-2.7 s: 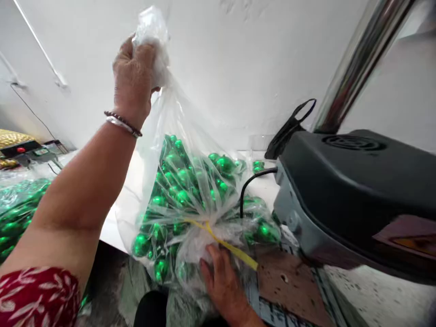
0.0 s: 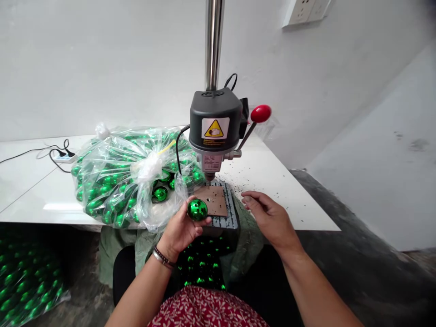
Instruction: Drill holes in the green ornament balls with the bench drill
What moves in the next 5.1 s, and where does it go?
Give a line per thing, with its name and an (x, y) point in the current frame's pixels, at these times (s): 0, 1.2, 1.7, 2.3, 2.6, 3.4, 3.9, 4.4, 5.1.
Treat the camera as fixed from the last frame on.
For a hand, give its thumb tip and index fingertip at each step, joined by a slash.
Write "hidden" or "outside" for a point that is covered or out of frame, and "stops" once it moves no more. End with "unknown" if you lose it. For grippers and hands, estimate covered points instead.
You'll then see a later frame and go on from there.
green ornament ball: (198, 210) (204, 194) (208, 197) (206, 192) (204, 187) (208, 194) (208, 189) (208, 189) (209, 195)
left hand: (190, 199)/(196, 196) (206, 197)/(203, 185) (212, 204)/(209, 188) (210, 196)/(206, 186) (208, 188)/(206, 183) (210, 201)/(208, 186) (213, 194)/(211, 184) (211, 194)/(209, 184) (211, 202)/(208, 188)
right hand: (246, 196)/(241, 195) (212, 196)/(205, 190) (217, 202)/(211, 198) (213, 195)/(208, 188) (209, 190)/(209, 186) (213, 199)/(208, 191) (211, 191)/(208, 184) (212, 192)/(210, 188) (222, 198)/(217, 188)

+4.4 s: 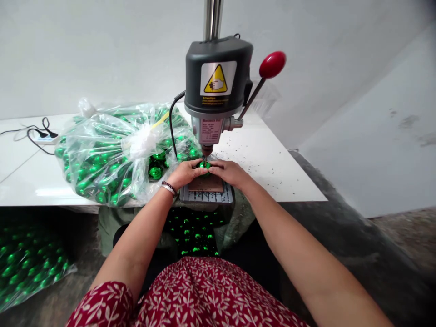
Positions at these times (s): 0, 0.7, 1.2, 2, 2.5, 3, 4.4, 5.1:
drill feed lever with red knob: (272, 65) (272, 65) (272, 65) (276, 83) (273, 122) (270, 140) (284, 91) (281, 90)
left hand: (207, 170)/(206, 161) (208, 179)/(205, 166) (207, 179)/(203, 166) (209, 180)/(205, 167) (209, 180)/(205, 168) (209, 181)/(206, 168) (159, 176)/(165, 171) (167, 168)/(165, 170)
right hand: (208, 169)/(206, 166) (218, 175)/(214, 165) (322, 22)/(275, 60) (262, 58)/(259, 85) (261, 110)/(262, 121) (255, 130)/(258, 136) (265, 82)/(265, 87) (264, 77)/(266, 87)

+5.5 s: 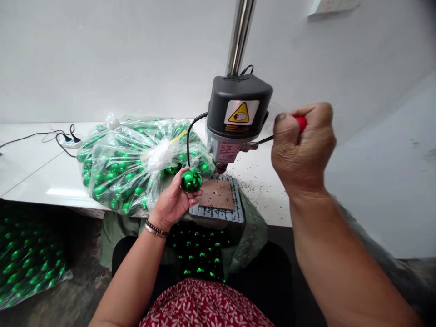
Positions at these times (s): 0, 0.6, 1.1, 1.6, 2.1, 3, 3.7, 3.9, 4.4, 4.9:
drill feed lever with red knob: (297, 124) (295, 123) (296, 126) (296, 126) (289, 96) (298, 132) (282, 173) (278, 179) (296, 115) (299, 116)
green ornament ball: (191, 182) (210, 187) (213, 187) (208, 186) (209, 185) (216, 189) (216, 190) (216, 189) (213, 203) hidden
left hand: (186, 174)/(189, 171) (215, 191)/(208, 180) (218, 193)/(211, 179) (214, 189)/(205, 178) (214, 188)/(207, 178) (219, 197)/(217, 183) (219, 198)/(216, 183) (220, 198)/(216, 184) (216, 212)/(214, 196) (175, 170)/(175, 170)
right hand: (283, 114)/(286, 121) (282, 114)/(281, 121) (282, 116)/(285, 124) (281, 115)/(285, 122) (278, 89)/(287, 97) (285, 121)/(291, 130) (271, 163)/(273, 166) (265, 173)/(269, 173) (278, 108)/(285, 114) (279, 107)/(283, 113)

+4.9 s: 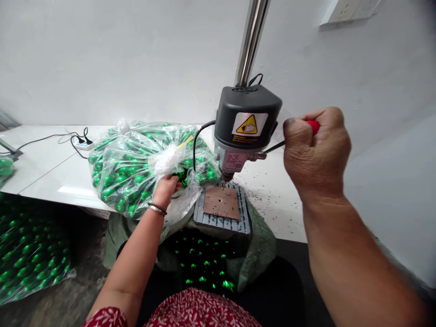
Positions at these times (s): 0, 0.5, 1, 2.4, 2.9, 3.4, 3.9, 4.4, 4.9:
drill feed lever with red knob: (310, 128) (310, 129) (308, 126) (307, 132) (306, 169) (293, 185) (282, 197) (311, 138) (311, 139)
green ornament ball: hidden (183, 174) (213, 198) (220, 196) (221, 197) (221, 197) (221, 196) (220, 214) hidden
left hand: (180, 176)/(181, 175) (181, 166)/(182, 171) (219, 204)/(214, 191) (225, 202)/(220, 186) (225, 204)/(220, 187) (225, 204)/(221, 188) (226, 204)/(222, 190) (223, 225)/(222, 207) (185, 182)/(185, 180)
right hand: (289, 119)/(293, 125) (286, 120)/(297, 126) (287, 117)/(295, 125) (289, 124)/(295, 131) (289, 157)/(295, 163) (281, 175)/(284, 178) (272, 185)/(277, 186) (287, 129)/(295, 135) (288, 131)/(295, 136)

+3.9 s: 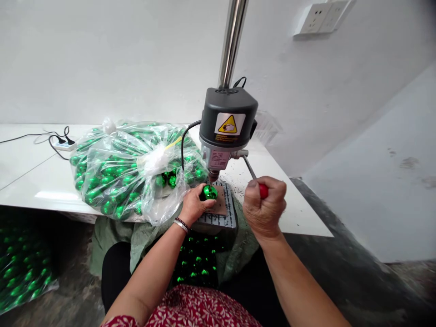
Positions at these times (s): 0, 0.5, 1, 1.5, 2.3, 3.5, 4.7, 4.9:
drill feed lever with red knob: (261, 191) (284, 137) (284, 138) (284, 137) (281, 136) (271, 179) (285, 121) (285, 122)
green ornament ball: (209, 193) (208, 211) hidden hidden hidden hidden hidden hidden
green ornament ball: hidden hidden hidden (174, 180) (205, 190) (210, 193) hidden hidden
left hand: (214, 201)/(210, 188) (211, 221)/(209, 204) (175, 181)/(175, 179) (175, 180)/(177, 181) (210, 196)/(206, 188) (212, 201)/(207, 188) (164, 183)/(170, 177) (160, 187)/(163, 173)
right hand: (252, 181)/(257, 182) (264, 128)/(271, 135) (264, 131)/(271, 135) (265, 130)/(272, 135) (265, 126)/(269, 133) (260, 171)/(262, 174) (265, 116)/(269, 121) (267, 114)/(269, 122)

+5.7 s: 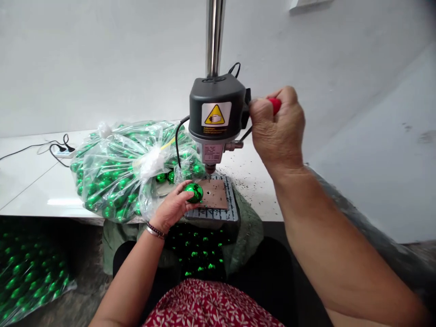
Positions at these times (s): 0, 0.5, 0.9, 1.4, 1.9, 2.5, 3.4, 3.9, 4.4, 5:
drill feed lever with red knob: (272, 105) (267, 94) (268, 94) (279, 116) (277, 153) (268, 174) (255, 103) (262, 103) stops
green ornament ball: (193, 193) (205, 185) (212, 186) (211, 187) (209, 188) (207, 187) (203, 178) stops
left hand: (194, 191)/(194, 183) (206, 189)/(201, 181) (212, 193)/(209, 182) (214, 196)/(208, 182) (214, 195)/(208, 183) (213, 194)/(209, 186) (183, 234)/(188, 231) (181, 236)/(187, 234) (168, 182)/(174, 175) (174, 186)/(170, 176)
right hand: (254, 100)/(262, 109) (252, 90)/(264, 101) (256, 87)/(266, 100) (260, 107)/(266, 116) (258, 145)/(261, 152) (250, 167)/(254, 168) (256, 79)/(244, 104) unknown

